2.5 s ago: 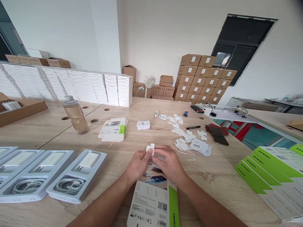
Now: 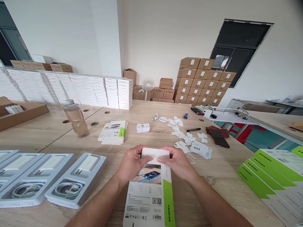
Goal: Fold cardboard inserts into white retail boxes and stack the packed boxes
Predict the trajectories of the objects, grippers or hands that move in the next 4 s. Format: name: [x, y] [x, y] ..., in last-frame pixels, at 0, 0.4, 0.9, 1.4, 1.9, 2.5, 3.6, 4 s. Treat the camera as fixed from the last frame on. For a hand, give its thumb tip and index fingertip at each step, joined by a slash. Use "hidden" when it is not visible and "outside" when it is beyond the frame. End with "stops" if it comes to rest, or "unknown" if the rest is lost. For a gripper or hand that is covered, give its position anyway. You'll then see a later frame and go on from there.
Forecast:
white and green retail box: [150, 189] [150, 192] [147, 174] [148, 176] [154, 166] [150, 178] [150, 186] [148, 185]
left hand: [153, 157]/[152, 153] [153, 156]/[149, 157] [136, 144]/[163, 156] [146, 155]/[163, 166] [146, 148]/[148, 147] [143, 147]/[142, 150] [151, 156]/[150, 150] [148, 152]/[149, 151]
right hand: [159, 159]/[158, 154] [160, 158]/[161, 157] [169, 144]/[167, 142] [163, 154]/[167, 154] [163, 150]/[155, 151] [168, 146]/[161, 148] [161, 155]/[161, 161] [163, 155]/[161, 161]

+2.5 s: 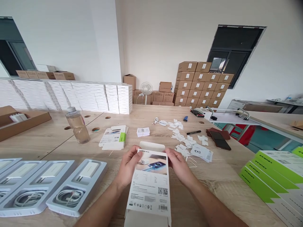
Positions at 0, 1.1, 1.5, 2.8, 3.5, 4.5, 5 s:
white and green retail box: [150, 183] [150, 192] [147, 191] hidden [155, 160] hidden hidden
white tray with charger and cable: [77, 185] [77, 185] [77, 185] [77, 185] [77, 185] [77, 185] [71, 194]
small white hang tab: hidden [161, 156] [158, 156] hidden [138, 150] hidden hidden
left hand: [142, 152]/[142, 155] [151, 161]/[149, 155] [147, 157]/[149, 156] unknown
right hand: [167, 150]/[160, 152] [161, 160]/[161, 165] [162, 159]/[160, 166] [193, 153]/[191, 148] [210, 147]/[210, 142] [99, 179]/[98, 164] [79, 192]/[83, 175]

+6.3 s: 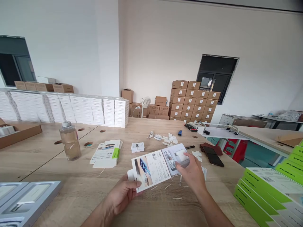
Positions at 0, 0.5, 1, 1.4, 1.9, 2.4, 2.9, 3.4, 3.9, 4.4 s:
white and green retail box: [151, 169] [148, 165] [151, 189] [146, 196] [142, 207] [143, 212] [140, 210] [146, 193] [142, 170] outside
small white hang tab: [131, 175] [130, 176] [149, 225] hidden hidden hidden outside outside hidden hidden
left hand: [141, 183]/[143, 171] [143, 180]/[142, 167] [140, 173]/[139, 161] [139, 172]/[139, 165] [142, 179]/[144, 174] [144, 184]/[145, 169] [140, 179]/[142, 171] [136, 172]/[134, 165] [133, 168]/[128, 161] [141, 173]/[137, 160]
right hand: [179, 161]/[185, 153] [170, 165]/[170, 154] [166, 170]/[166, 155] [160, 172]/[155, 169] [159, 176]/[155, 173] [156, 180]/[153, 182] [157, 177]/[150, 178] [158, 177]/[159, 164] [149, 196]/[152, 161] [296, 194]/[292, 174]

